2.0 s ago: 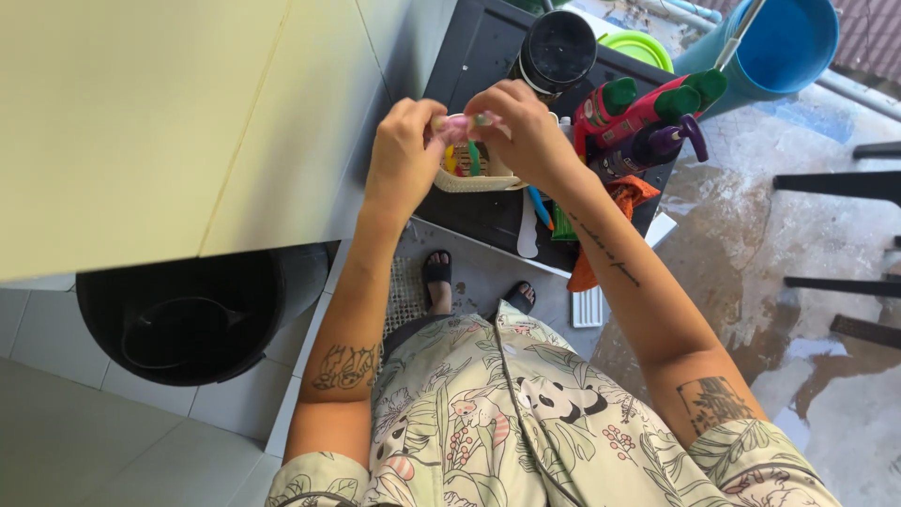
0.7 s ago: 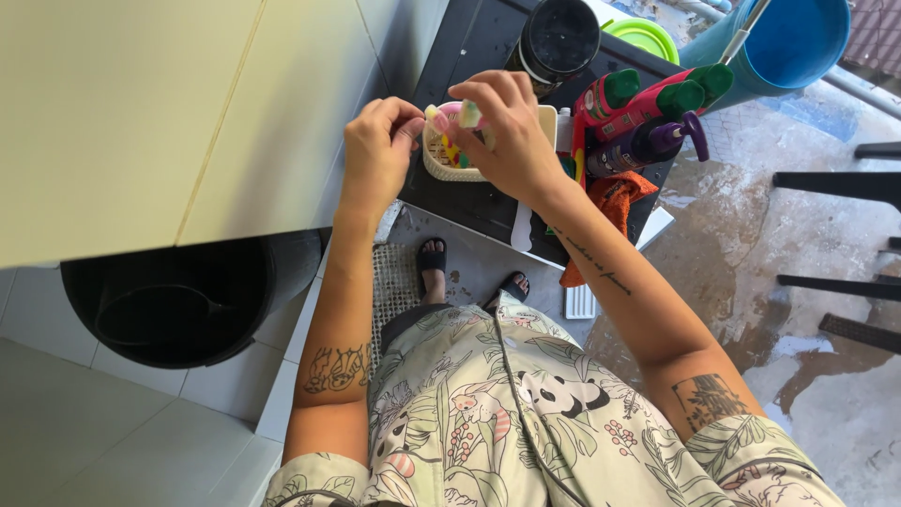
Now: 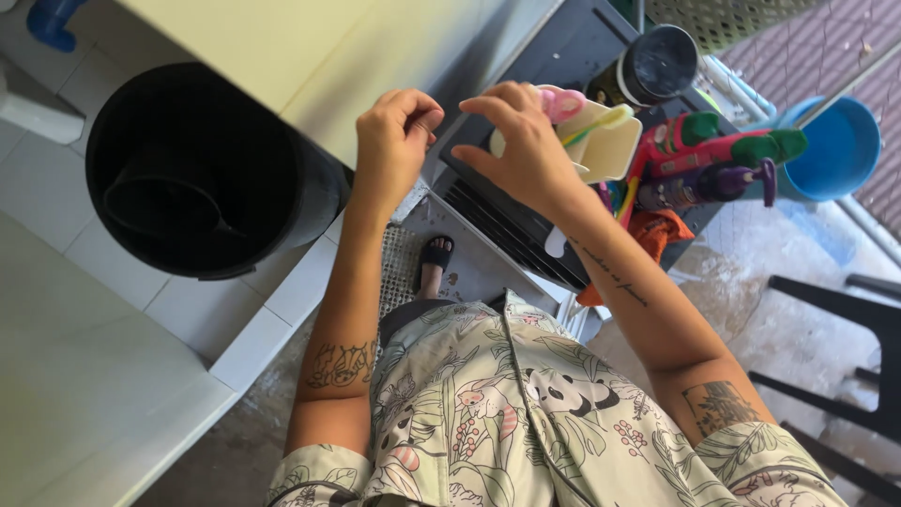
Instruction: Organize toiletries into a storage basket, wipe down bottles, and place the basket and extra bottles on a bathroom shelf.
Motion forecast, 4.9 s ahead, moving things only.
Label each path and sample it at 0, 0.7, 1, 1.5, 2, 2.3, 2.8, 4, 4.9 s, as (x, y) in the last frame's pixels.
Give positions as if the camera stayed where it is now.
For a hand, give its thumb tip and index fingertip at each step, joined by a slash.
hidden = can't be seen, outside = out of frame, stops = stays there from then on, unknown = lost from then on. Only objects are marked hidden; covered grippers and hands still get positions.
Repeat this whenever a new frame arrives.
orange cloth: (650, 237) (650, 237) (650, 237) (650, 237) (650, 237) (650, 237) (650, 237) (580, 216) (617, 200)
left hand: (438, 110)/(435, 113) (414, 176)/(411, 137) (420, 170)/(419, 156) (379, 143)/(410, 144) (427, 143)/(453, 129) (486, 170)/(496, 164) (479, 169)/(481, 168) (592, 202)/(601, 228) (523, 182)/(521, 170)
right hand: (457, 150)/(461, 107) (460, 186)/(471, 150) (482, 212)/(496, 158) (491, 193)/(497, 190) (531, 145)/(483, 133) (522, 152)/(473, 139) (588, 205)/(590, 211) (557, 253)/(583, 194) (588, 219)/(640, 196)

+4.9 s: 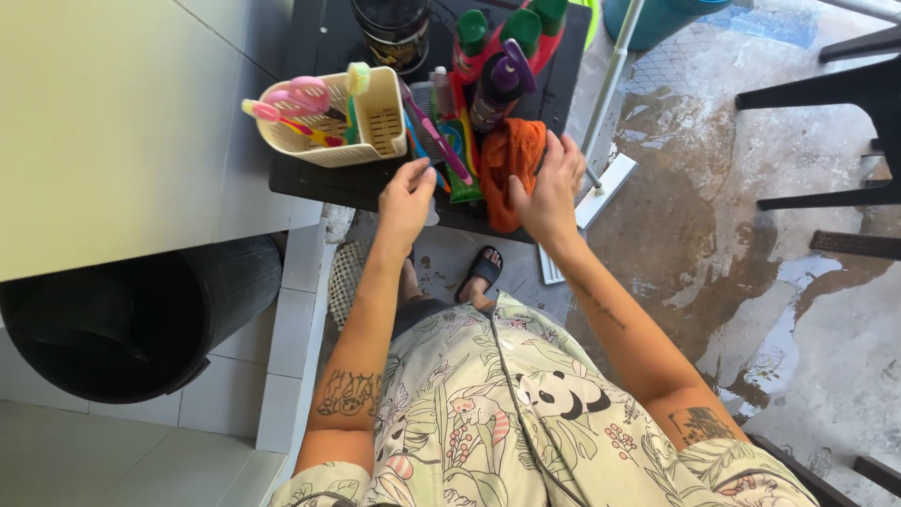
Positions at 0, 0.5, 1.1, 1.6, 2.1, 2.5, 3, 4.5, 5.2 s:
orange cloth: (510, 169) (551, 233) stops
white comb: (422, 141) (422, 141) (422, 141) (422, 141) (422, 141) (422, 141) (422, 141) (422, 141) (469, 179)
purple toothbrush: (434, 134) (476, 138) (381, 109) (399, 141) hidden hidden hidden hidden hidden
blue toothbrush: (421, 152) (421, 152) (421, 152) (421, 152) (421, 152) (421, 152) (462, 161) (374, 148) (374, 148)
green and yellow toothbrush: (353, 104) (353, 104) (353, 104) (437, 156) (396, 161) (374, 145) stops
left hand: (433, 172)/(428, 159) (446, 186)/(446, 182) (400, 100)/(350, 54) (411, 148)/(396, 117) (389, 145)/(361, 102) (404, 154)/(391, 137) (447, 192)/(442, 179) (365, 121)/(359, 98) (373, 100)/(367, 85)
right hand: (512, 178)/(549, 136) (489, 148)/(491, 145) (415, 137)/(419, 116) (465, 126)/(453, 108) (400, 125)/(390, 93) (474, 135)/(475, 129) (463, 172)/(479, 157) (472, 176)/(482, 173) (457, 190)/(480, 198)

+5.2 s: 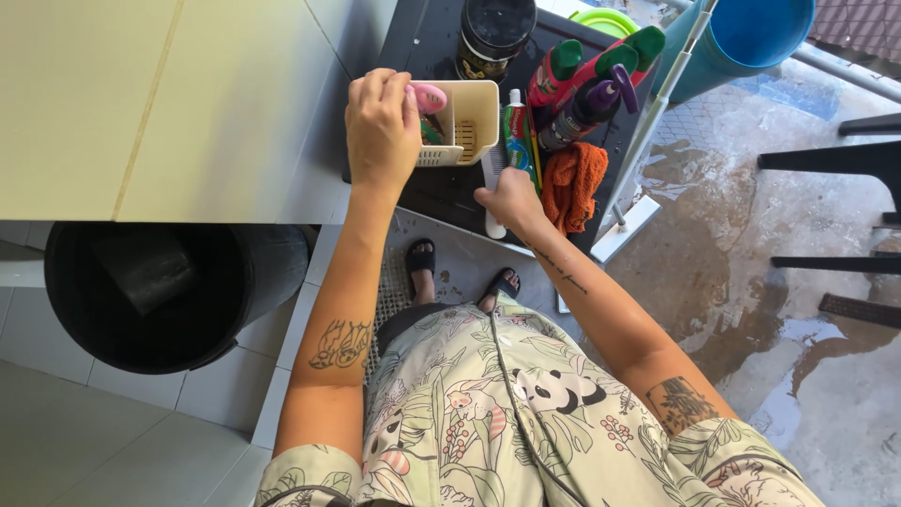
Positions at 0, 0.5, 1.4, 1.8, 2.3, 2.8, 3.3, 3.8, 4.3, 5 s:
green toothpaste tube: (518, 138) (518, 138) (518, 138) (518, 138) (518, 138) (518, 138) (518, 138) (502, 137) (500, 179) (492, 177)
white comb: (493, 183) (514, 138) hidden hidden (591, 79) (442, 74) (390, 84) (334, 95) stops
left hand: (411, 92)/(407, 77) (391, 55)/(387, 41) (485, 155)/(478, 149) (448, 98)/(438, 79) (442, 100)/(442, 92) (448, 112)/(436, 103) (463, 93)/(447, 35) (503, 187)/(501, 179) (503, 155)/(508, 145) (508, 215)/(499, 232)
right hand: (481, 192)/(502, 202) (541, 168)/(542, 162) (499, 178)/(502, 162) (504, 183)/(511, 165) (567, 114)/(576, 119) (452, 97)/(456, 81) (529, 145)/(535, 139) (483, 173)/(517, 162) (515, 208)/(511, 180) (525, 210)/(528, 212)

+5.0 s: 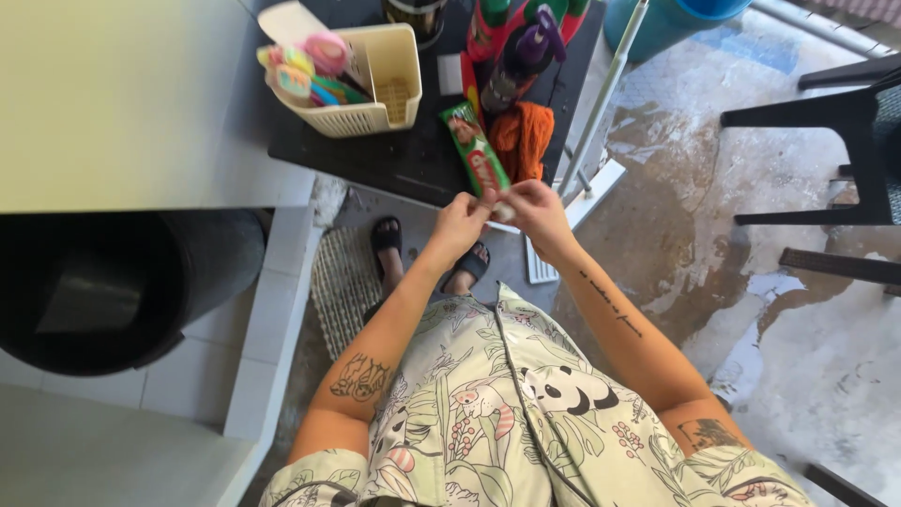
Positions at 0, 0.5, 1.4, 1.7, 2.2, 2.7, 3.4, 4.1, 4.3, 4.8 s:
green toothpaste tube: (477, 155) (454, 174) (469, 177) (499, 145) (552, 116) (567, 122) (606, 78) (523, 111) (501, 112) (481, 97)
left hand: (493, 194)/(485, 212) (476, 217)/(472, 224) (471, 221)/(463, 202) (493, 189)/(490, 172) (508, 154)/(502, 127) (518, 151)/(514, 139) (532, 67)/(542, 38) (560, 106)/(546, 29) (528, 78)/(503, 58) (487, 119)/(456, 67)
right hand: (511, 187)/(514, 190) (473, 215)/(469, 222) (475, 216)/(473, 207) (488, 176)/(481, 168) (527, 24)/(520, 48) outside/(556, 3) outside (508, 88)/(511, 47) (498, 89)/(497, 56) (512, 167)/(520, 140)

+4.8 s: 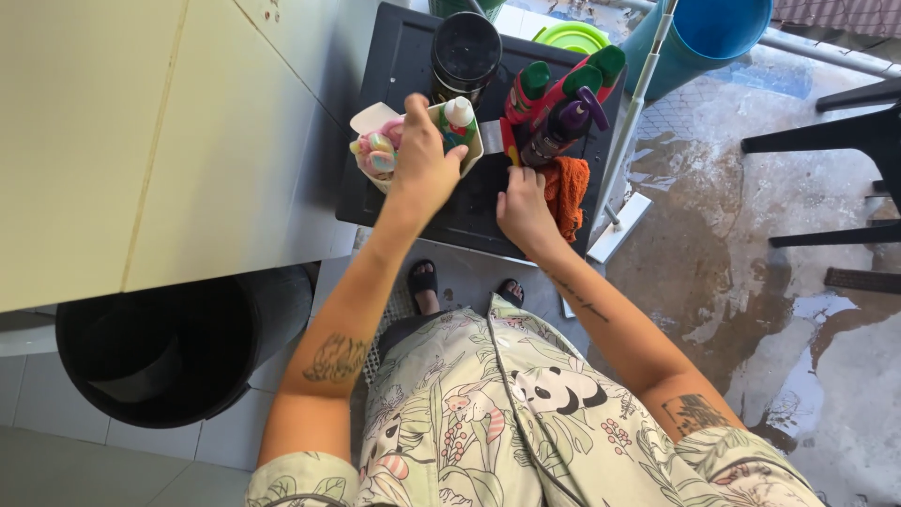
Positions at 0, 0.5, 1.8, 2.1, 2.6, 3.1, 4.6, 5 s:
cream slotted storage basket: (429, 149) (429, 149) (429, 149) (429, 149) (429, 149) (429, 149) (584, 258) (651, 322)
red and yellow brush: (510, 146) (495, 142) (422, 61) (436, 99) (413, 109) hidden hidden hidden
left hand: (466, 151)/(431, 107) (456, 176)/(452, 169) (433, 64)/(424, 60) (405, 112)/(401, 107) (420, 151)/(417, 126) (422, 154)/(403, 110) (535, 252)/(507, 211) (577, 294)/(515, 252)
right hand: (501, 193)/(505, 168) (508, 174)/(516, 162) (421, 130)/(419, 60) (448, 78)/(440, 63) (447, 87)/(417, 77) (419, 142)/(413, 131) (584, 239)/(612, 170) (619, 269)/(579, 190)

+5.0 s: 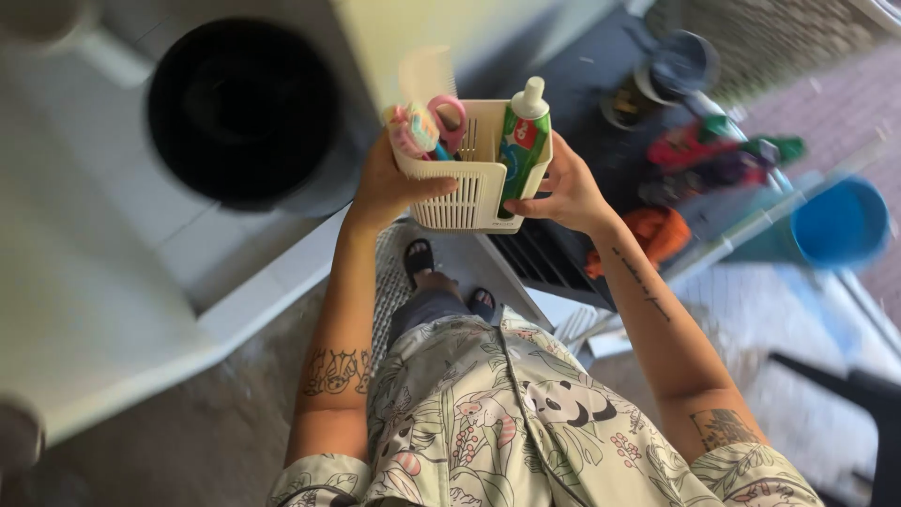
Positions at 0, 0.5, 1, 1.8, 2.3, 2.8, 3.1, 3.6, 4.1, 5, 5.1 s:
cream slotted storage basket: (469, 166) (365, 214) (297, 227) (320, 136) outside outside outside outside outside outside outside
left hand: (454, 187)/(431, 122) (331, 233)/(319, 212) (267, 240)/(271, 223) (288, 152)/(291, 142) (223, 2)/outside outside outside outside outside outside outside
right hand: (507, 210)/(518, 125) (415, 220)/(405, 148) (350, 240)/(355, 184) (358, 160)/(366, 126) (303, 12)/outside outside outside outside outside outside outside

